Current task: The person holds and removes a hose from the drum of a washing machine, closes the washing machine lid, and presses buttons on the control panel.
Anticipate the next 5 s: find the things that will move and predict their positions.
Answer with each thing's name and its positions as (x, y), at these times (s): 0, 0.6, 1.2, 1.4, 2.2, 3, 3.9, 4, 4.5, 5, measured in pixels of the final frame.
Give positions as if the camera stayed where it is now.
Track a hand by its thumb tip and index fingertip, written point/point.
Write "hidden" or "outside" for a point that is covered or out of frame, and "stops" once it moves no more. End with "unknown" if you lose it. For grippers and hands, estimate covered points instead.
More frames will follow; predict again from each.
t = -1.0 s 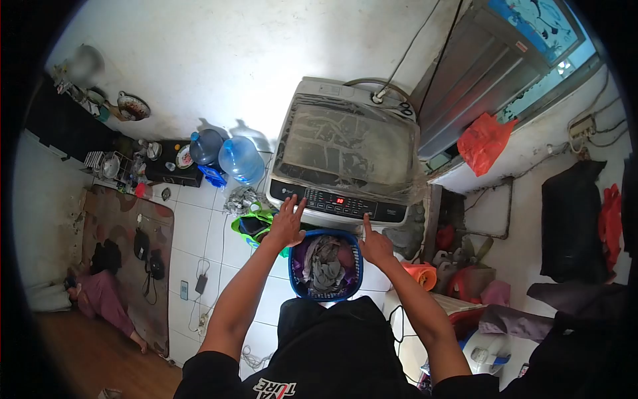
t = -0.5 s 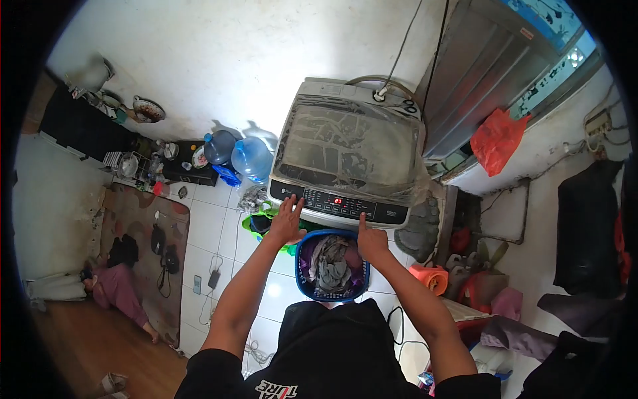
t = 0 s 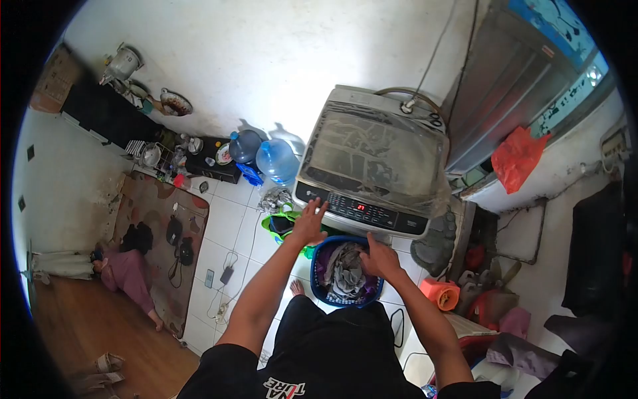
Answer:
left hand: (324, 232)/(325, 198) (315, 230)/(321, 203) (305, 225)/(319, 205) (306, 226)/(320, 204) (304, 224)/(318, 204) (304, 225)/(321, 205) (269, 207)/(276, 203) (256, 196)/(260, 193) (224, 198)/(223, 201) (286, 216)/(290, 219)
right hand: (362, 252)/(372, 229) (330, 267)/(339, 257) (349, 272)/(356, 268) (354, 266)/(361, 263) (368, 239)/(374, 235) (336, 306)/(336, 304) (316, 321)/(315, 319) (317, 320)/(315, 319) (316, 294)/(317, 293) (337, 295)/(329, 274)

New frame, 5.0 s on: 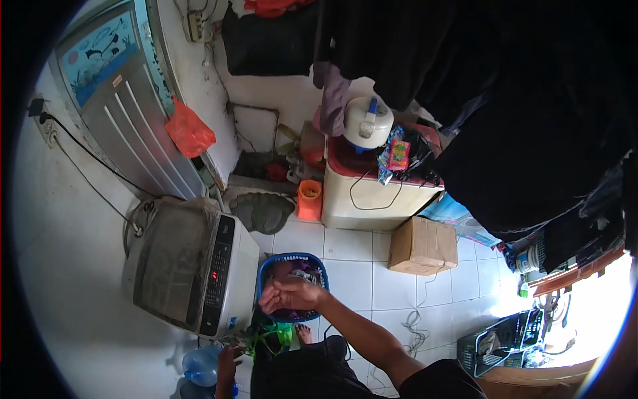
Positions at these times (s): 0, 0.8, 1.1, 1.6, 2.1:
left hand: (232, 345)/(238, 342) (225, 365)/(232, 354) (244, 352)/(231, 339) (270, 320)/(250, 312) (275, 331)/(253, 327)
right hand: (275, 282)/(258, 292) (243, 350)/(236, 343) (262, 316)/(256, 324) (289, 274)/(281, 287) (303, 275)/(293, 273)

